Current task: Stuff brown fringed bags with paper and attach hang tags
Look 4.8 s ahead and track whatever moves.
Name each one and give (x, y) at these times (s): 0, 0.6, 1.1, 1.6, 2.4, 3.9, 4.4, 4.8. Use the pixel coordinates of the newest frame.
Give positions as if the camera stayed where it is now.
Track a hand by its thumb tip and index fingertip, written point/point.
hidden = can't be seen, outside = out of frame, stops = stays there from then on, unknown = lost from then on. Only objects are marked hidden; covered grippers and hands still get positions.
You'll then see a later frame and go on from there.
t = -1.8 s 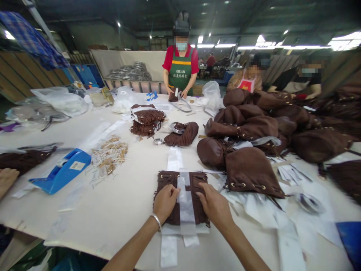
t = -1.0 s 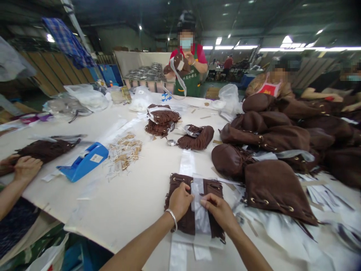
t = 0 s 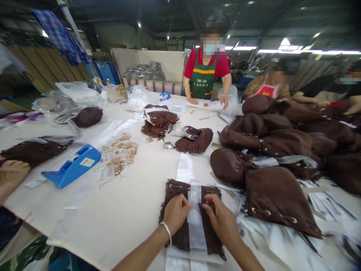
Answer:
brown fringed bag with white paper band: (193, 217) (193, 217) (193, 217) (194, 215) (192, 213) (192, 208) stops
right hand: (205, 207)/(203, 202) (202, 200)/(196, 197) (197, 211)/(192, 208) (197, 220)/(193, 216) (198, 228)/(195, 221) unknown

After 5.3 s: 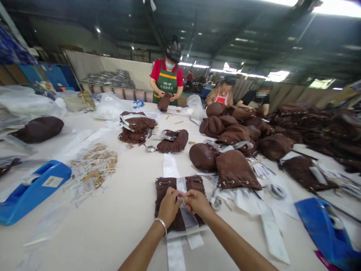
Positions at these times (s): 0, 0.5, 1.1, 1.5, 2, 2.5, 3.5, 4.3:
left hand: (178, 199)/(182, 196) (176, 201)/(181, 196) (179, 195)/(182, 196) (180, 197)/(181, 196) (182, 197)/(182, 196) (181, 198)/(184, 195) (181, 208)/(182, 204) (199, 227)/(182, 227)
right hand: (184, 198)/(184, 199) (183, 203)/(182, 202) (181, 201)/(182, 202) (181, 202)/(184, 208) (185, 208)/(191, 204) (177, 174)/(180, 176) (176, 175)/(180, 179) unknown

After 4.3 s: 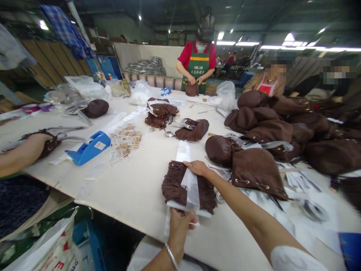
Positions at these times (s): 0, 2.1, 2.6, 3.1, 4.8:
brown fringed bag with white paper band: (189, 188) (189, 185) (188, 185) (192, 197) (150, 145)
left hand: (196, 208)/(182, 204) (187, 189)/(185, 178) unknown

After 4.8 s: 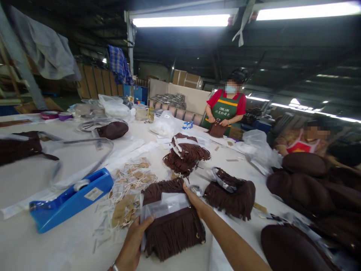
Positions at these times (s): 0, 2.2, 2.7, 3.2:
brown fringed bag with white paper band: (171, 217) (181, 190) stops
left hand: (155, 215)/(153, 210) outside/(222, 258) outside unknown

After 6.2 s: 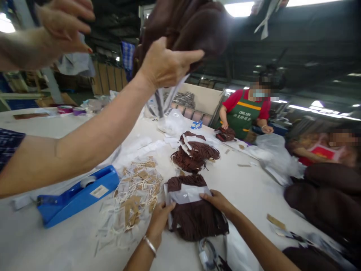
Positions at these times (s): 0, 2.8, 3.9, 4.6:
brown fringed bag with white paper band: (193, 206) (186, 210) (196, 205) (196, 205)
left hand: (177, 202)/(175, 207) outside unknown
right hand: (202, 193)/(204, 198) (208, 210)/(210, 206) (233, 243)/(236, 239) unknown

